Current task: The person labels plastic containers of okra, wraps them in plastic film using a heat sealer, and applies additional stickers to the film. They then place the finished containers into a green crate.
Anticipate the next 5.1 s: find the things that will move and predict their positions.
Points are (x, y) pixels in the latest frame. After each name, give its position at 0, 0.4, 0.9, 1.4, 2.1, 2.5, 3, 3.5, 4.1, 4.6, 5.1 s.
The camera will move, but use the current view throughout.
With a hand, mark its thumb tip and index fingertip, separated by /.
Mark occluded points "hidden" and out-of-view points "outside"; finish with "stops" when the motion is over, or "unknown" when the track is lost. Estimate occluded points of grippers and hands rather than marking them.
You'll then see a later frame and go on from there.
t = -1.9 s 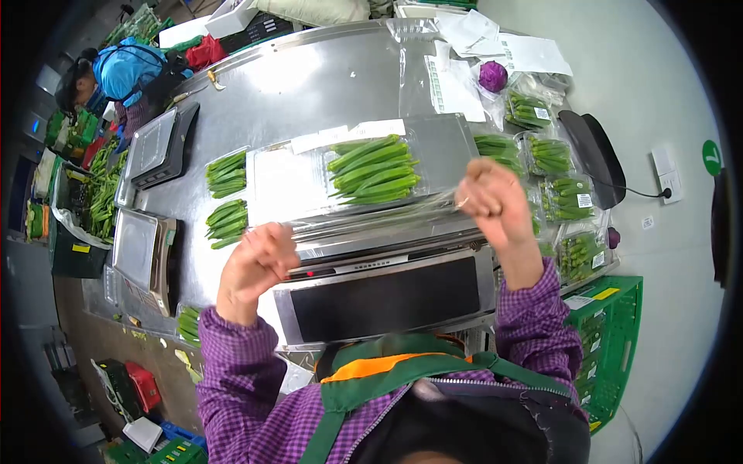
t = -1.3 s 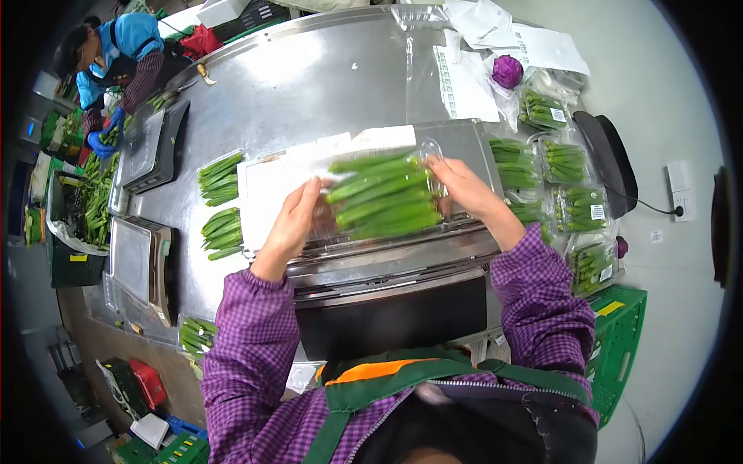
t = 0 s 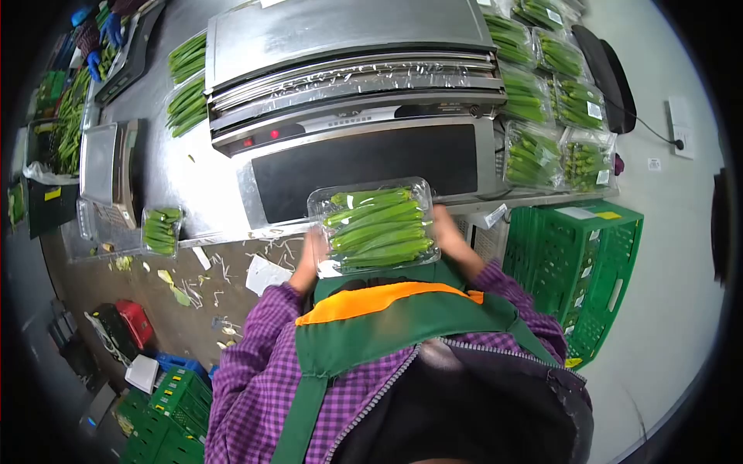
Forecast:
clear tray of okra: (374, 226) (413, 253) (204, 234) (215, 216) stops
clear tray of okra: (187, 107) (187, 107) (187, 107) (185, 110) (185, 63) (331, 19) (333, 17) (333, 17) (336, 15) (358, 121) (366, 186)
clear plastic film: (360, 81) (360, 81) (360, 81) (360, 81) (360, 81) (360, 81) (353, 89) (339, 104) (340, 40) (358, 120) (367, 181)
left hand: (330, 232)/(339, 235) (306, 257)/(315, 236) (163, 241)/(174, 236) (162, 125)/(161, 123) (149, 101)/(148, 89) (274, 36)/(270, 23) (258, 96)/(248, 90) (233, 125)/(239, 110) outside (266, 83)/(294, 107) (296, 174)/(307, 196)
right hand: (422, 221)/(415, 211) (410, 265)/(397, 254) (226, 183)/(228, 184) (200, 90)/(209, 86) (225, 23)/(228, 22) (396, 6)/(394, 5) (432, 62)/(449, 67) (441, 61)/(433, 59) outside (423, 58)/(413, 85) (435, 152)/(432, 161)

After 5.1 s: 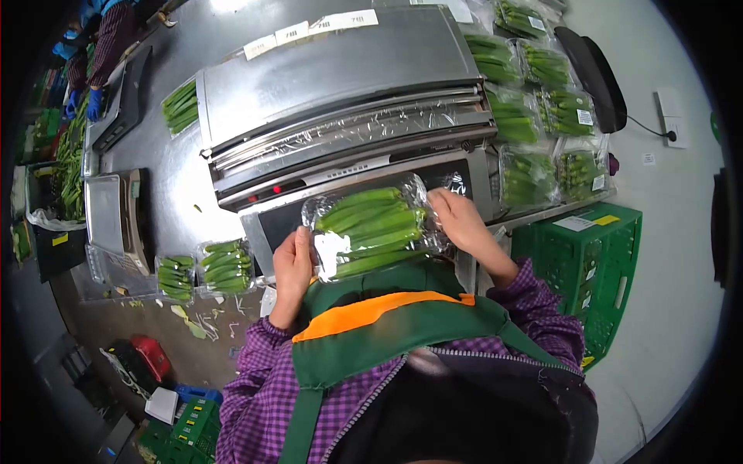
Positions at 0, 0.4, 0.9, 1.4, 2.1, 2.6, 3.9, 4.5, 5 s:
clear tray of okra: (369, 229) (383, 263) (418, 295) (337, 259) (197, 229) stops
clear tray of okra: (180, 107) (180, 107) (180, 107) (180, 107) (180, 107) (164, 93) (332, 57) (343, 63) (364, 157)
clear plastic film: (369, 226) (387, 262) (336, 144) (336, 144) (336, 144) (336, 144) (347, 151) (344, 79) (370, 167)
left hand: (303, 229)/(315, 246) (300, 265)/(309, 273) (357, 303)/(373, 292) (229, 290)/(243, 275) (153, 170)/(156, 168) (148, 128)/(145, 122) (254, 189)/(246, 163) (277, 23)/(274, 25) (281, 144)/(310, 155)
right hand: (431, 195)/(429, 201) (472, 228)/(464, 226) (433, 296)/(424, 296) (338, 277)/(334, 272) (195, 64)/(202, 67) (189, 63)/(194, 62) (440, 108)/(431, 107) (369, 5)/outside (423, 113)/(422, 148)

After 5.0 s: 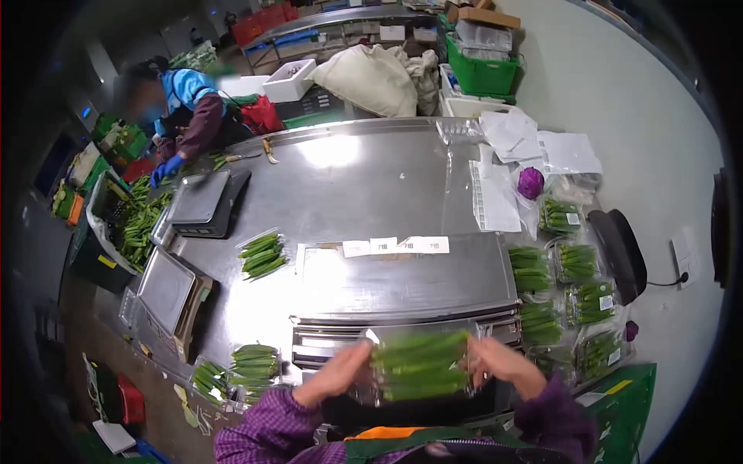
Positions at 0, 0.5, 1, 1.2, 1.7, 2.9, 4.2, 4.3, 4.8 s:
clear tray of okra: (254, 362) (254, 362) (254, 362) (254, 362) (254, 362) (255, 358) (361, 404) stops
clear tray of okra: (420, 364) (419, 412) (421, 434) (416, 434) outside (462, 400) stops
strip of white labels: hidden hidden hidden (502, 417) (502, 417) (502, 417) (499, 413) (501, 417) outside
clear plastic film: (420, 364) (422, 404) (415, 425) (412, 321) (412, 321) (412, 321) hidden hidden hidden
left hand: (364, 344)/(380, 353) (373, 402)/(379, 410) (345, 424)/(349, 431) (388, 433)/(394, 437) outside/(414, 459) (232, 352)/(218, 345) (309, 407)/(298, 391) (328, 442)/(325, 431) outside
right hand: (469, 340)/(464, 361) (462, 398)/(457, 408) (485, 417)/(482, 418) (451, 435)/(443, 431) (460, 449)/(438, 449) (488, 441)/(490, 434) (522, 413)/(516, 406) (522, 418)/(516, 413) outside

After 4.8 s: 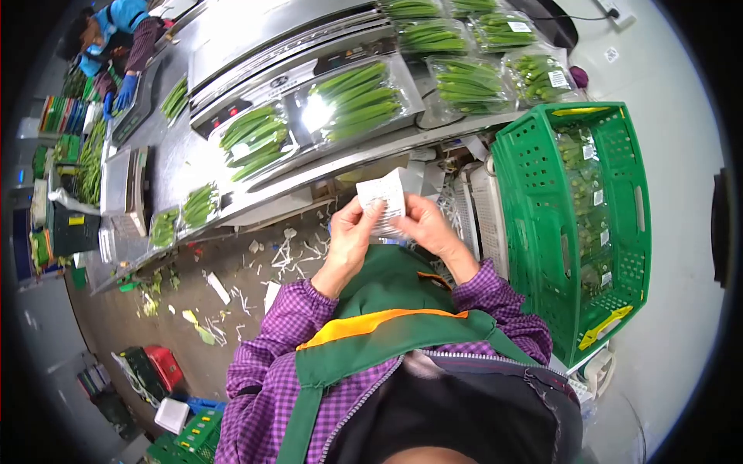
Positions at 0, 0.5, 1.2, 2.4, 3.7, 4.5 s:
strip of white labels: (382, 200) (195, 279) (210, 271) (201, 286) (210, 286) (242, 245)
left hand: (380, 207)/(385, 198) (153, 309)/(147, 297) (185, 279)/(191, 267) (175, 285)/(187, 282) (183, 282)/(199, 282) (210, 236)/(231, 235)
right hand: (389, 219)/(385, 208) (351, 273)/(348, 261) (190, 270)/(180, 257) (162, 240)/(155, 230) (197, 212)/(192, 201) (227, 262)/(223, 254)

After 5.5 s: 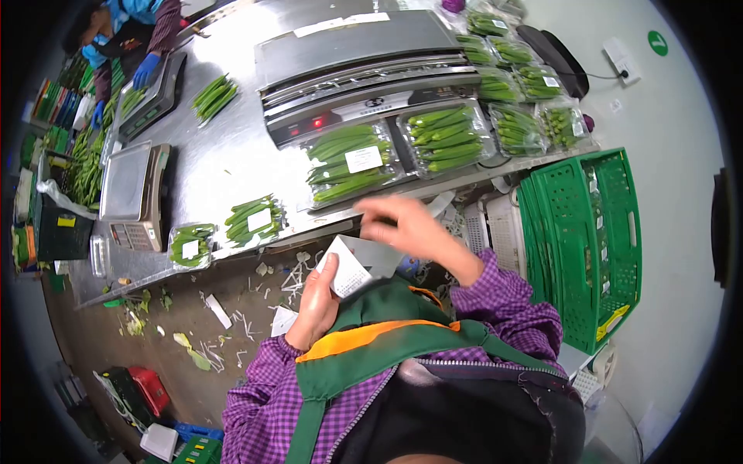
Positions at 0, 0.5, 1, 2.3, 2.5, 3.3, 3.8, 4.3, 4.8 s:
strip of white labels: (346, 267) (419, 249) (494, 280) (519, 162) (512, 156) (551, 159) (547, 161) (523, 153) (530, 137)
left hand: (333, 255)/(352, 253) (391, 231)/(406, 229) (499, 289)/(498, 289) (525, 172)/(524, 179) (508, 141)/(508, 147) (546, 140)/(547, 151) (554, 167)/(554, 176) (511, 135)/(512, 139) (513, 127)/(517, 133)
right hand: (372, 234)/(362, 207) (459, 244)/(455, 238) (474, 145)/(477, 131) (534, 122)/(538, 116) (525, 130)/(528, 127) (595, 111)/(593, 109) (504, 79)/(503, 80) (532, 105)/(523, 97) (546, 145)/(540, 138)

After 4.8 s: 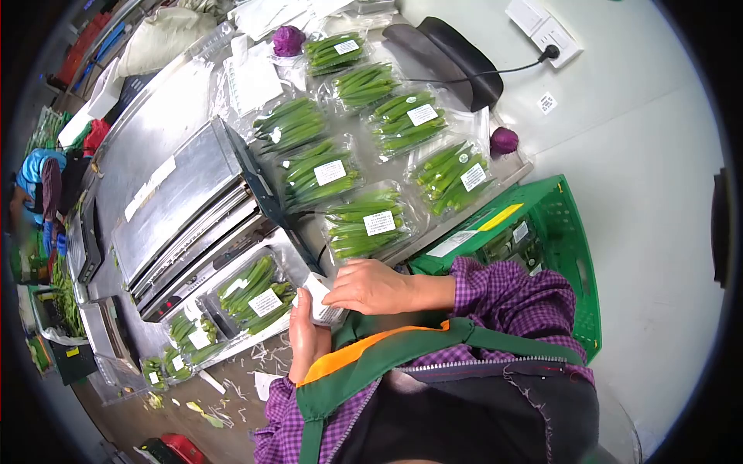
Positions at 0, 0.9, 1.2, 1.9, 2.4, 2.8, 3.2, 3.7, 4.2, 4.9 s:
clear tray of okra: (453, 175) (453, 175) (453, 175) (453, 176) (453, 171) (440, 183) stops
strip of white labels: (322, 299) (308, 317) (317, 315) (340, 324) (340, 319) (333, 304) (322, 298) (324, 296) (325, 297) (327, 317)
left hand: (300, 289)/(316, 284) (299, 327)/(319, 319) (314, 320)/(328, 327) (332, 318)/(345, 322) (324, 312)/(336, 312) (308, 290)/(326, 287) (299, 284)/(317, 284) (303, 282)/(322, 283) (309, 286)/(327, 290) (313, 307)/(331, 312)
right hand: (340, 310)/(332, 301) (300, 117)/(308, 110) (327, 137)/(327, 124) (479, 153)/(489, 159) (483, 146)/(490, 137) (355, 312)/(336, 298) (342, 305)/(332, 300) (379, 85)/(382, 81) (373, 90)/(373, 81) (384, 59)/(393, 60)

